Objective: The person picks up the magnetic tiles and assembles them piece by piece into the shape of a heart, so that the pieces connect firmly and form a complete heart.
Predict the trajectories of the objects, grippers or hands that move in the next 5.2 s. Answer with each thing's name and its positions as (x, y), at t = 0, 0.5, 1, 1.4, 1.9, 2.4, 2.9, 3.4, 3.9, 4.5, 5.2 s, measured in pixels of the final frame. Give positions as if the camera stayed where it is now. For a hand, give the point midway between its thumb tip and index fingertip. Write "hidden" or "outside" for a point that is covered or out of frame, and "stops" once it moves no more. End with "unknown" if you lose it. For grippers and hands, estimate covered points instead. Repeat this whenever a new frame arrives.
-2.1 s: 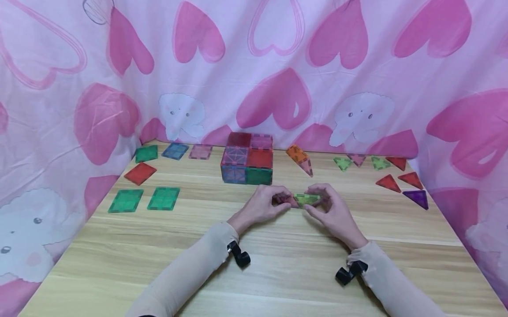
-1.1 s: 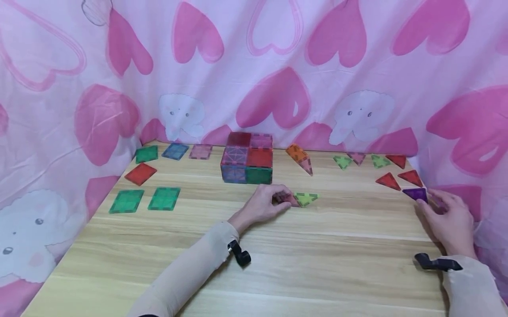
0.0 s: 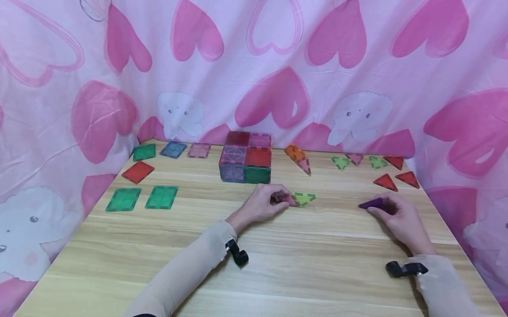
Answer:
pink triangle tile: (290, 202) (291, 202) (303, 202) (343, 186) (323, 168) (309, 153) stops
lime green triangle tile: (302, 199) (303, 199) (320, 201) (357, 193) (334, 174) (318, 158) stops
purple triangle tile: (373, 204) (318, 206) (333, 206) (366, 205) (342, 184) (325, 167) stops
lime green triangle tile: (341, 162) (341, 162) (341, 162) (341, 162) (341, 162) (341, 162) (341, 164) (342, 165) (344, 194) (298, 208) (296, 209)
left hand: (291, 202) (292, 203) (291, 204) (291, 204) (291, 204) (291, 204) (291, 204) (291, 204) (291, 204) (294, 207) (291, 218)
right hand: (372, 206) (315, 210) (335, 208) (369, 209) (345, 186) (329, 168) (342, 158) (345, 170) (349, 198) (306, 217) (355, 182)

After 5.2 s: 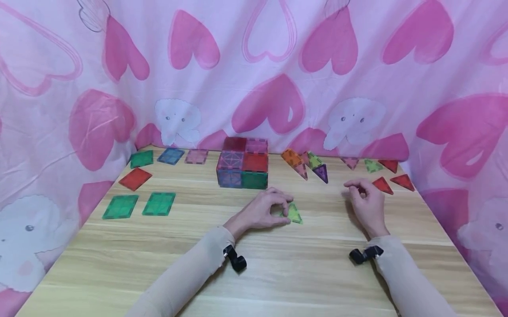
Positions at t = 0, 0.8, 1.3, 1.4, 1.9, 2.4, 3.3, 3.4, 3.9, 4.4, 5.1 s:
pink triangle tile: (350, 162) (350, 165) (343, 178) (342, 180) (338, 195) (308, 203) (301, 207) stops
red triangle tile: (383, 185) (383, 185) (383, 185) (383, 185) (383, 185) (383, 185) (383, 185) (380, 184) (376, 191) (377, 196) (321, 211)
left hand: (289, 221) (292, 206) (291, 204) (290, 207) (288, 210) stops
right hand: (351, 185) (351, 174) (349, 185) (349, 188) (345, 195) (314, 205) (366, 188) (381, 188) (379, 198) (377, 190) (315, 216)

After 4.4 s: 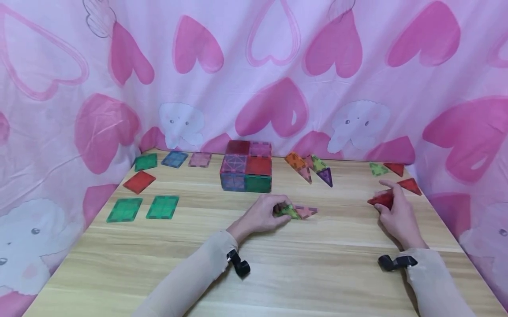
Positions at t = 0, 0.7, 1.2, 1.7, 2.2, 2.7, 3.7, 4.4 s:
lime green triangle tile: (290, 211) (291, 211) (298, 212) (356, 198) (349, 178) (333, 162) stops
pink triangle tile: (305, 211) (304, 211) (313, 212) (373, 200) (362, 182) (343, 167) stops
red triangle tile: (383, 200) (325, 215) (326, 214) (386, 205) (371, 191) (350, 174) stops
lime green triangle tile: (379, 169) (379, 169) (379, 169) (379, 169) (379, 169) (379, 169) (374, 191) (303, 217)
right hand: (382, 194) (319, 220) (328, 218) (389, 208) (377, 194) (353, 176) (382, 192) (319, 218)

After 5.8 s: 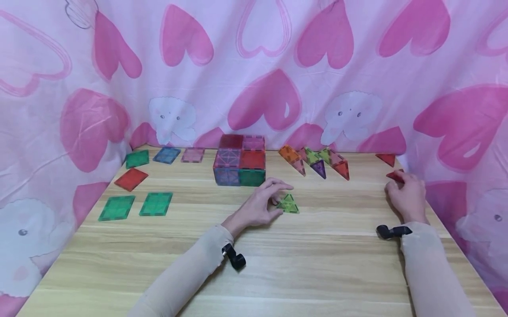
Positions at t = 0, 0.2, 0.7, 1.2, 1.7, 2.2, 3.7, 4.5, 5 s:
red triangle tile: (395, 176) (391, 181) (391, 186) (390, 184) (338, 195) (307, 203) stops
red triangle tile: (387, 158) (387, 158) (387, 158) (387, 158) (387, 158) (387, 158) (387, 158) (385, 177) (384, 188)
right hand: (397, 176) (392, 181) (386, 181) (385, 181) (337, 190) (309, 205) (401, 161) (383, 177) (381, 184)

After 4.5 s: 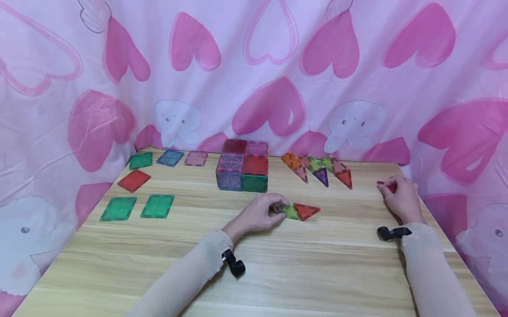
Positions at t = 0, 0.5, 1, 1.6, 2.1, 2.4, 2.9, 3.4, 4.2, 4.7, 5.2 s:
lime green triangle tile: (291, 212) (290, 212) (290, 212) (290, 211) (296, 222) (303, 229) (302, 228) (302, 228) (300, 231) (286, 239) (284, 239)
red triangle tile: (306, 210) (305, 210) (305, 210) (306, 212) (313, 222) (320, 228) (319, 227) (319, 227) (318, 230) (302, 237) (301, 238)
red triangle tile: (388, 186) (387, 198) (354, 209) (320, 217) (329, 226) (335, 232) (335, 231) (334, 230) (333, 233) (319, 239) (316, 240)
green square tile: (157, 206) (157, 206) (157, 206) (157, 206) (157, 206) (157, 206) (157, 206) (159, 207) (207, 216) (260, 220) (273, 219)
left hand: (288, 214) (288, 214) (288, 214) (288, 214) (281, 221) (255, 220) (177, 198) (163, 207) (208, 216) (261, 223) (276, 223)
right hand: (386, 186) (384, 193) (345, 212) (317, 224) (326, 233) (334, 240) (334, 240) (334, 239) (331, 240) (317, 246) (315, 248)

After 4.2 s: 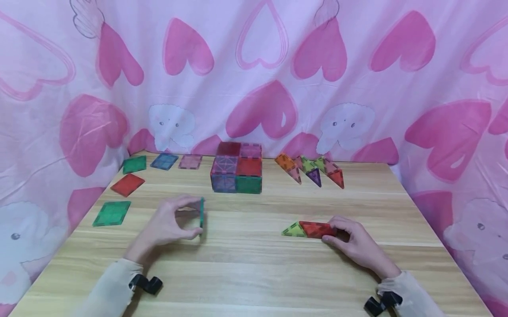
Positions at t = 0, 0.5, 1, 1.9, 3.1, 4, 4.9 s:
lime green triangle tile: (321, 164) (321, 164) (321, 164) (321, 164) (340, 194) (282, 212) (283, 213)
pink triangle tile: (330, 167) (330, 167) (330, 167) (330, 167) (356, 195) (291, 210) (291, 210)
red triangle tile: (337, 178) (337, 178) (337, 178) (336, 177) (368, 202) (303, 212) (304, 213)
lime green triangle tile: (294, 230) (280, 239) stops
red triangle tile: (311, 229) (296, 236) stops
red triangle tile: (326, 232) (312, 237) stops
green square tile: (202, 217) (254, 220) (267, 219) (272, 222) stops
left hand: (203, 217) (256, 223) (270, 223) (275, 225) (275, 225) (275, 224) (188, 204)
right hand: (324, 238) (311, 245) (309, 247) (346, 175) (375, 200) (307, 213) (310, 213)

